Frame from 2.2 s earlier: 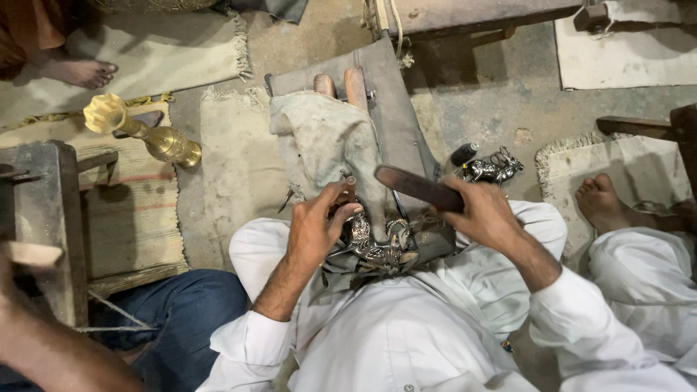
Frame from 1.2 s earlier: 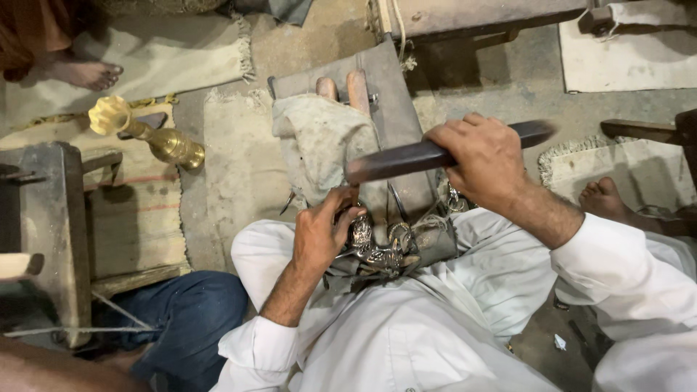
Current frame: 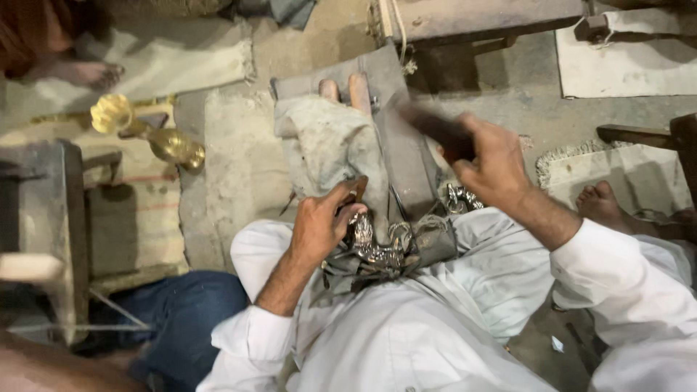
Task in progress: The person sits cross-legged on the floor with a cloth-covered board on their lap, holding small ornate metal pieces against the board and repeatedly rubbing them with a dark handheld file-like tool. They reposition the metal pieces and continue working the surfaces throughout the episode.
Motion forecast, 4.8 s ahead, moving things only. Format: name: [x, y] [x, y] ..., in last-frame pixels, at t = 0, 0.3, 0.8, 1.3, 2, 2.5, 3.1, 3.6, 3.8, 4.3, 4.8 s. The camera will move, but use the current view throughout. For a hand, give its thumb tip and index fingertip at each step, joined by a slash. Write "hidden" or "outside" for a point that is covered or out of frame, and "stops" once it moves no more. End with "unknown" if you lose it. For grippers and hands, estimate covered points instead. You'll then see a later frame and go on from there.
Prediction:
dark wooden striking stick: [457, 138] [462, 153] [462, 161] [461, 164] [459, 171] [458, 172] [467, 181] [456, 197] [452, 197] [459, 180] [461, 172]
left hand: [364, 207]/[356, 179] [364, 207]/[357, 180] [364, 209]/[360, 185] [363, 210]/[360, 185] [363, 211]/[364, 187] [364, 211]/[366, 187] [364, 212]/[371, 188] [357, 204]/[356, 176] [360, 209]/[363, 178] stops
right hand: [451, 155]/[449, 131] [457, 158]/[446, 145] [463, 169]/[448, 150] [465, 172]/[448, 151] [464, 177]/[449, 159] [462, 183]/[452, 159] [474, 191]/[458, 167] [447, 217]/[448, 194] [442, 215]/[451, 199] [464, 187]/[449, 164] [468, 186]/[461, 159]

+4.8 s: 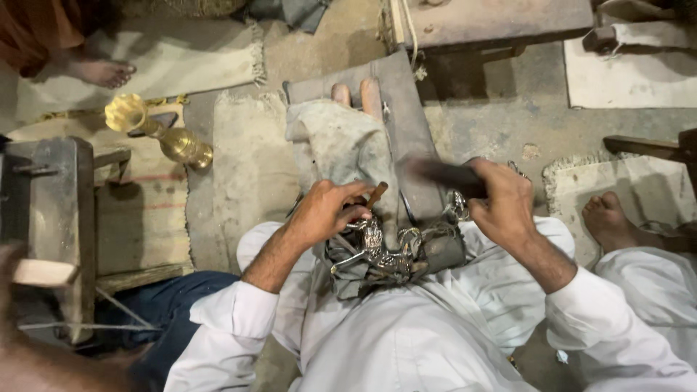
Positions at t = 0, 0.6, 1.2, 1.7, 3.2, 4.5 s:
dark wooden striking stick: [468, 180] [471, 191] [464, 172] [459, 197] [479, 197] [474, 202]
small brown engraving chisel: [374, 197] [374, 197] [369, 191] [354, 181] [377, 206] [385, 208]
left hand: [369, 213]/[372, 188] [366, 212]/[371, 187] [366, 211]/[367, 184] [357, 198]/[355, 174] [370, 218]/[380, 196] [375, 221]/[389, 200]
right hand: [476, 193]/[469, 166] [476, 202]/[465, 176] [463, 181]/[452, 162] [462, 216]/[455, 182] [483, 212]/[469, 181] [479, 211]/[474, 185]

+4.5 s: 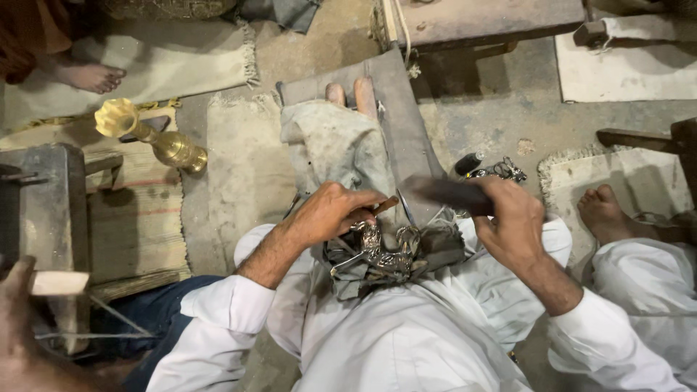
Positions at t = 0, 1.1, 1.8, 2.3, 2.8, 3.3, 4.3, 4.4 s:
dark wooden striking stick: [470, 198] [461, 206] [426, 135] [418, 120] [412, 112] [445, 127] [425, 121] [426, 115]
small brown engraving chisel: [382, 207] [342, 191] [341, 192] [343, 188] [346, 189] [333, 197] [345, 197] [344, 196]
left hand: [373, 220]/[386, 199] [354, 203]/[344, 186] [353, 202]/[338, 195] [356, 201]/[341, 191] [359, 201]/[343, 189] [352, 203]/[339, 196] [359, 205]/[341, 201] [360, 205]/[342, 201]
right hand: [476, 207]/[471, 181] [454, 229]/[455, 203] [412, 137]/[390, 127] [419, 134]/[401, 114] [419, 131]/[401, 106] [435, 139]/[414, 131] [420, 129]/[395, 122] [414, 123]/[395, 118]

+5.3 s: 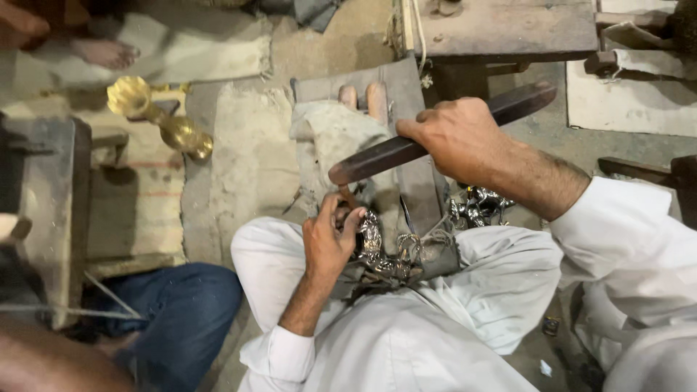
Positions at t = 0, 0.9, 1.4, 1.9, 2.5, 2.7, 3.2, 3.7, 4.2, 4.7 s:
dark wooden striking stick: [444, 133] [440, 163] [419, 137] [436, 146] [437, 129] [442, 125] [428, 128] [409, 134] [445, 138] [452, 214]
small brown engraving chisel: [350, 198] [336, 214] [332, 222] [335, 219] [336, 219] [337, 219] [340, 216] [339, 216] [335, 222] [352, 185]
left hand: [362, 209]/[345, 204] [355, 215]/[341, 214] [356, 216]/[339, 211] [356, 218]/[339, 212] [358, 217]/[342, 217] [358, 216]/[342, 218] [360, 215]/[344, 212] [360, 215]/[343, 214] [352, 218]/[337, 213] [369, 207]/[368, 179]
right hand: [432, 140]/[411, 131] [441, 179]/[420, 156] [397, 150]/[382, 142] [434, 161]/[408, 145] [409, 146]/[392, 135] [411, 147]/[395, 135] [407, 136]/[396, 127] [412, 136]/[393, 123] [420, 155]/[404, 144] [438, 236]/[437, 215]

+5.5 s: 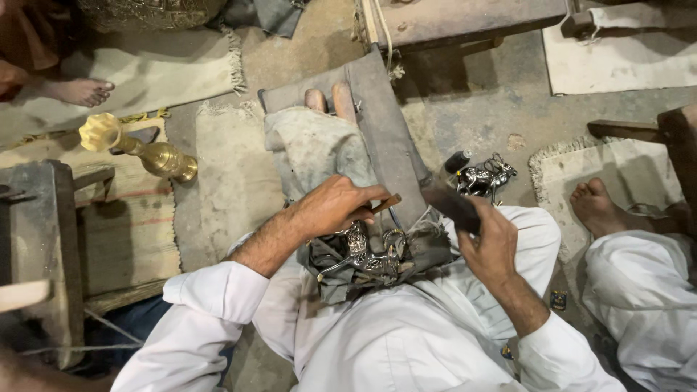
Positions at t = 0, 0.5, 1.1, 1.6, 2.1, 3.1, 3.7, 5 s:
dark wooden striking stick: [466, 216] [468, 217] [475, 217] [471, 216] [449, 204] [474, 169] [466, 182] [445, 182]
small brown engraving chisel: [383, 205] [384, 206] [387, 208] [383, 203] [371, 189] [379, 194] [372, 187] [358, 200]
left hand: [374, 219]/[388, 195] [374, 221]/[390, 197] [375, 224]/[388, 200] [373, 217]/[385, 191] [370, 206]/[369, 178] [374, 212]/[380, 184] [370, 206]/[373, 177] [363, 214]/[353, 187]
right hand: [461, 225]/[466, 196] [467, 226]/[464, 197] [469, 227]/[471, 200] [471, 232]/[467, 197] [443, 220]/[447, 197] [459, 188]/[463, 167] [466, 198]/[463, 169] [446, 196]/[442, 170]

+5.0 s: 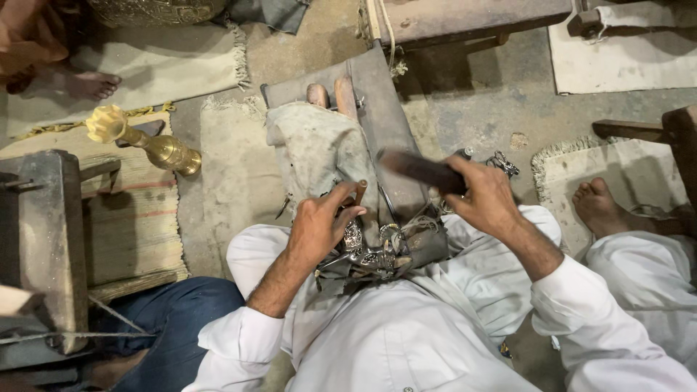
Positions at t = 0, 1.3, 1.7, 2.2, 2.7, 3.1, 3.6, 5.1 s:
dark wooden striking stick: [446, 179] [455, 160] [469, 150] [462, 148] [438, 184] [432, 167] [454, 149] [453, 163]
small brown engraving chisel: [358, 195] [364, 191] [365, 191] [362, 189] [341, 190] [348, 193] [353, 190] [360, 192]
left hand: [363, 209]/[354, 183] [367, 207]/[361, 181] [367, 207]/[362, 182] [367, 205]/[358, 179] [350, 205]/[338, 184] [357, 209]/[346, 182] [358, 206]/[348, 181] [362, 209]/[359, 181]
right hand: [447, 193]/[444, 167] [462, 167]/[446, 151] [454, 164]/[460, 148] [463, 164]/[459, 137] [430, 209]/[427, 178] [421, 179]/[423, 160] [453, 160]/[430, 138] [456, 170]/[439, 149]

